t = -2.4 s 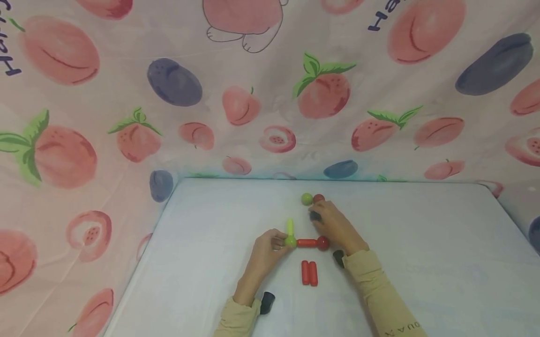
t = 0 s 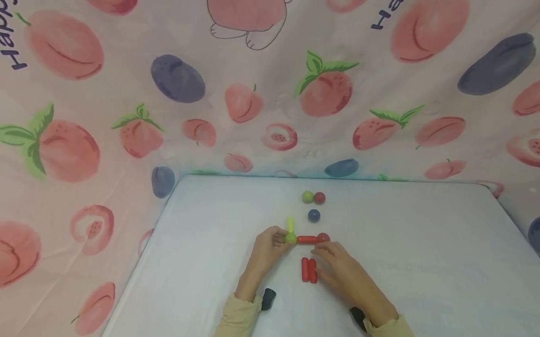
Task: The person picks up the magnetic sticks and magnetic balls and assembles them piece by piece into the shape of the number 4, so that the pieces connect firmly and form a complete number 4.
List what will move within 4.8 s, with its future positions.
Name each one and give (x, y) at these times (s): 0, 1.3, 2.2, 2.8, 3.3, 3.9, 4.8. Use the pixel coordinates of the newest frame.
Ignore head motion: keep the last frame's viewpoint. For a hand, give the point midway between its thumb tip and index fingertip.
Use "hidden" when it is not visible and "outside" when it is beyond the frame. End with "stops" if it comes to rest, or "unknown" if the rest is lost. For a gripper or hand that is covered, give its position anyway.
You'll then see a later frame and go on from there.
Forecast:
red magnetic stick: (313, 271) (313, 270) (317, 258) (325, 239) (325, 233) (328, 230) (323, 233)
right hand: (314, 263) (313, 272) (317, 260) (325, 240) (324, 234) stops

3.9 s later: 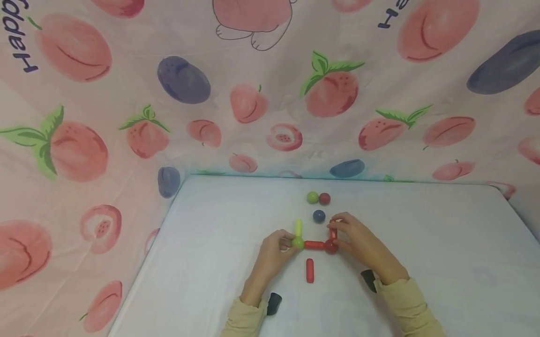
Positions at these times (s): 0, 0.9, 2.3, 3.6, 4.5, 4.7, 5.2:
blue magnetic ball: (319, 216) (319, 216) (319, 216) (318, 215) (314, 213) (310, 212) (303, 210)
right hand: (331, 236) (330, 235) (326, 226) (320, 217) (312, 214) (309, 212) (303, 211)

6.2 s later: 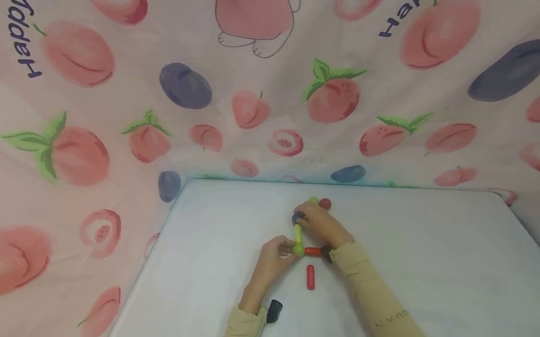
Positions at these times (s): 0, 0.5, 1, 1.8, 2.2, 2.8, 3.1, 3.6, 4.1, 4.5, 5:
red magnetic ball: (325, 204) (325, 204) (325, 204) (325, 204) (325, 204) (326, 204) (327, 204) (327, 203) (329, 206) (329, 209) (329, 214)
left hand: (299, 249) (300, 249) (299, 248) (323, 248) (330, 249) (333, 249) stops
right hand: (297, 218) (296, 219) (302, 216) (320, 208) (322, 208) (323, 209) (324, 208) (326, 207) (326, 206) (327, 207) (327, 214)

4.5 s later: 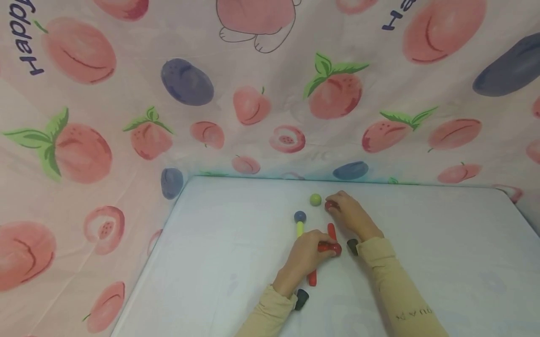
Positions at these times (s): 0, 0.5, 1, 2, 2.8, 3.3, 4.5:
red magnetic ball: (331, 206) (331, 211) (330, 215) (330, 218) (323, 212) stops
left hand: (337, 248) (337, 248) (337, 248) (336, 248) (334, 244) (331, 242) (327, 239)
right hand: (329, 205) (329, 211) (328, 215) (329, 216) (334, 223) (333, 235) (323, 265)

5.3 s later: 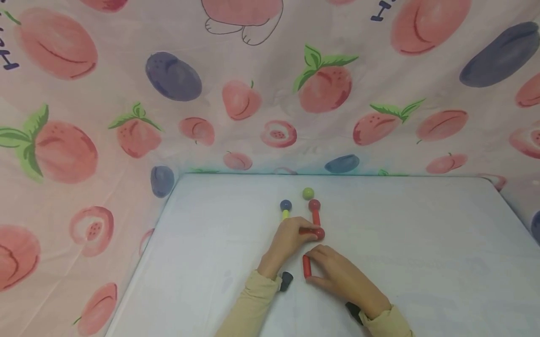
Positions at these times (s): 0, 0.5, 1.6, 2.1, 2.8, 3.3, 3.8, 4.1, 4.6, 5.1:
red magnetic stick: (307, 266) (308, 266) (319, 255) stops
right hand: (308, 267) (308, 267) (320, 256) (320, 254) (321, 251) (322, 249) (325, 233) (325, 227) (323, 218) (315, 212)

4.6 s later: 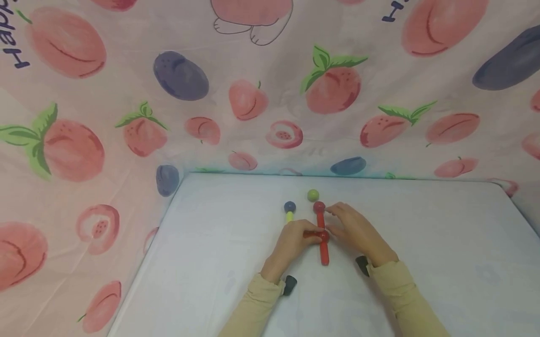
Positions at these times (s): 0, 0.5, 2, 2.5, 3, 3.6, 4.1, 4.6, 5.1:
green magnetic ball: (313, 196) (313, 196) (312, 195) (311, 194) (310, 195) (310, 193) (316, 197) (322, 205) (325, 216)
right hand: (328, 220) (320, 215) (311, 197) (311, 194) (311, 193) (311, 193) (316, 198) (321, 208) (326, 218)

